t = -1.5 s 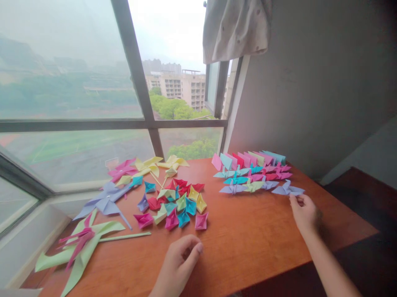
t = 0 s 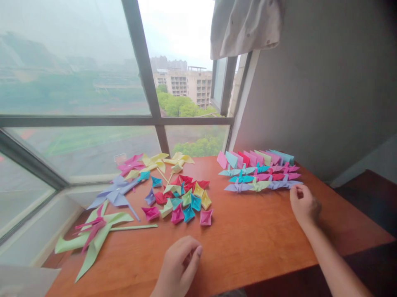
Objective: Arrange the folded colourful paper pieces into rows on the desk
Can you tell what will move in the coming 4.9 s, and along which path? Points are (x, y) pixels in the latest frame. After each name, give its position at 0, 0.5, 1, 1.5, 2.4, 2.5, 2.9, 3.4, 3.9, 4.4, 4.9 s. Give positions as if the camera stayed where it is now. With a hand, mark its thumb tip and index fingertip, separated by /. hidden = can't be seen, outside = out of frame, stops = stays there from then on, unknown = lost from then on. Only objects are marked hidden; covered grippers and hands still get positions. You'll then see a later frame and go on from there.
magenta paper crane: (96, 224) (96, 224) (125, 218) (153, 211) (214, 210) (214, 211) (210, 226) (211, 226) (211, 226) (213, 232) (216, 234)
left hand: (200, 249)/(199, 262) (121, 239)/(122, 236) unknown
right hand: (293, 188)/(293, 187) (240, 212)/(238, 214) (237, 216)/(234, 218) (237, 217)/(234, 217) (221, 222)/(219, 216) (222, 220)/(219, 219) (216, 234)/(212, 233) (219, 227)/(216, 219) (221, 222)/(219, 215) (219, 229)/(217, 221) (226, 228)/(222, 221)

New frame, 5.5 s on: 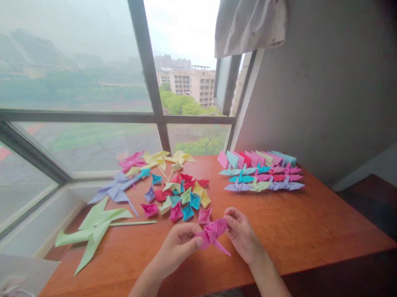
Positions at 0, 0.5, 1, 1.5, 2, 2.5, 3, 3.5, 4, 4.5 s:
magenta paper crane: (212, 232) (213, 225) (208, 218) (212, 216) (286, 199) (315, 189) (306, 183) stops
left hand: (205, 240)/(203, 247) (203, 233)/(201, 240) (202, 228)/(202, 234) (204, 228)/(203, 236) (206, 234)/(206, 240) (207, 233)/(206, 240) (207, 233)/(206, 241) (207, 234)/(206, 240) (207, 233)/(206, 240) (204, 235)/(206, 240)
right hand: (227, 218)/(226, 214) (231, 212)/(231, 209) (213, 230)/(212, 228) (220, 221)/(218, 224) (289, 208)/(289, 209) (318, 195)/(318, 196) (308, 188)/(308, 189) (306, 188)/(305, 187) (308, 189)/(309, 185) (314, 188)/(316, 185)

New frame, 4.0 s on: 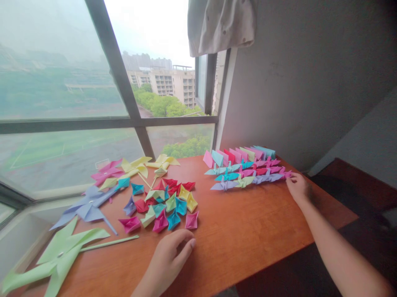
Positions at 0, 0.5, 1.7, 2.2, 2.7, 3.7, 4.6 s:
pink paper boat: (192, 220) (192, 220) (189, 223) (192, 234) (194, 235) (196, 238) (198, 240)
left hand: (194, 241)/(195, 247) (192, 243)/(195, 247) (183, 232)/(185, 222) (185, 233)/(188, 237) (187, 235)/(192, 238) (188, 239)/(196, 239) (190, 244)/(197, 241)
right hand: (288, 179)/(288, 176) (292, 178)/(293, 175) (198, 221)/(196, 221) (201, 233)/(198, 236) (202, 233)/(199, 236) (201, 236)/(195, 236) (202, 236)/(198, 242)

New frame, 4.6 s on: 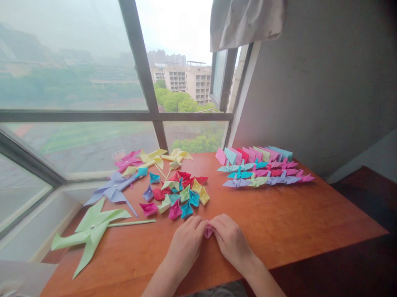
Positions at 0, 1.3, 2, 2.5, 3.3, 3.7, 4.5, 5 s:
pink paper boat: (208, 230) (222, 219) (244, 198) stops
left hand: (201, 233)/(208, 231) (201, 226)/(206, 228) (202, 231)/(209, 231) (202, 231)/(209, 232) (202, 231)/(208, 233) (202, 231)/(208, 233) (192, 219)/(194, 216) (183, 217)/(184, 213)
right hand: (213, 227)/(209, 233) (236, 226)/(232, 227) (251, 205)/(250, 200) (249, 204)/(246, 202) (249, 204)/(245, 203) (248, 205)/(245, 203) (249, 208)/(245, 204) (250, 209)/(245, 204)

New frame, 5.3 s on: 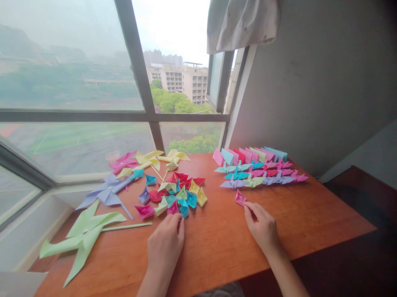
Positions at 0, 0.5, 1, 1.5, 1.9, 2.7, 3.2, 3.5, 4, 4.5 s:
teal paper boat: (184, 210) (185, 212) (186, 209) (186, 209) (187, 207) (207, 235) (250, 202) (255, 197) stops
left hand: (181, 221)/(182, 220) (180, 221)/(182, 221) (183, 220)/(181, 218) (184, 219)/(182, 213) (181, 217)/(181, 218) (195, 238)/(199, 239) stops
right hand: (247, 209)/(243, 205) (248, 208)/(243, 205) (248, 208)/(244, 205) (248, 208)/(243, 205) (248, 208)/(243, 205) (220, 240)/(215, 239) (259, 213)/(258, 212) (263, 204)/(263, 204) (260, 204)/(261, 206) (259, 204)/(261, 206)

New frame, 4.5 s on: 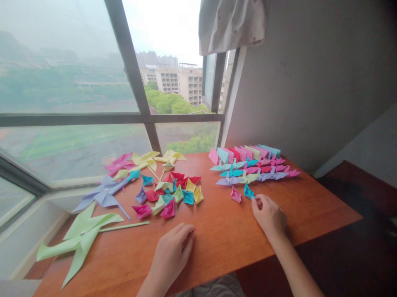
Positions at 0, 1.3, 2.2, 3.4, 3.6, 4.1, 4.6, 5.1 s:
magenta paper boat: (168, 210) (168, 210) (168, 210) (168, 210) (168, 210) (168, 210) (178, 218) (201, 241)
left hand: (190, 235)/(195, 235) (191, 234)/(196, 235) (190, 235)/(195, 236) (191, 235)/(195, 235) (191, 235)/(196, 236) (164, 219)/(163, 209) (172, 233)/(176, 225) (187, 251)/(198, 245)
right hand: (254, 200)/(256, 201) (241, 203)/(238, 202) (254, 199)/(256, 193) (253, 200)/(252, 198) (253, 200)/(253, 197) (257, 200)/(255, 196) (255, 203)/(252, 199) (213, 242)/(207, 241)

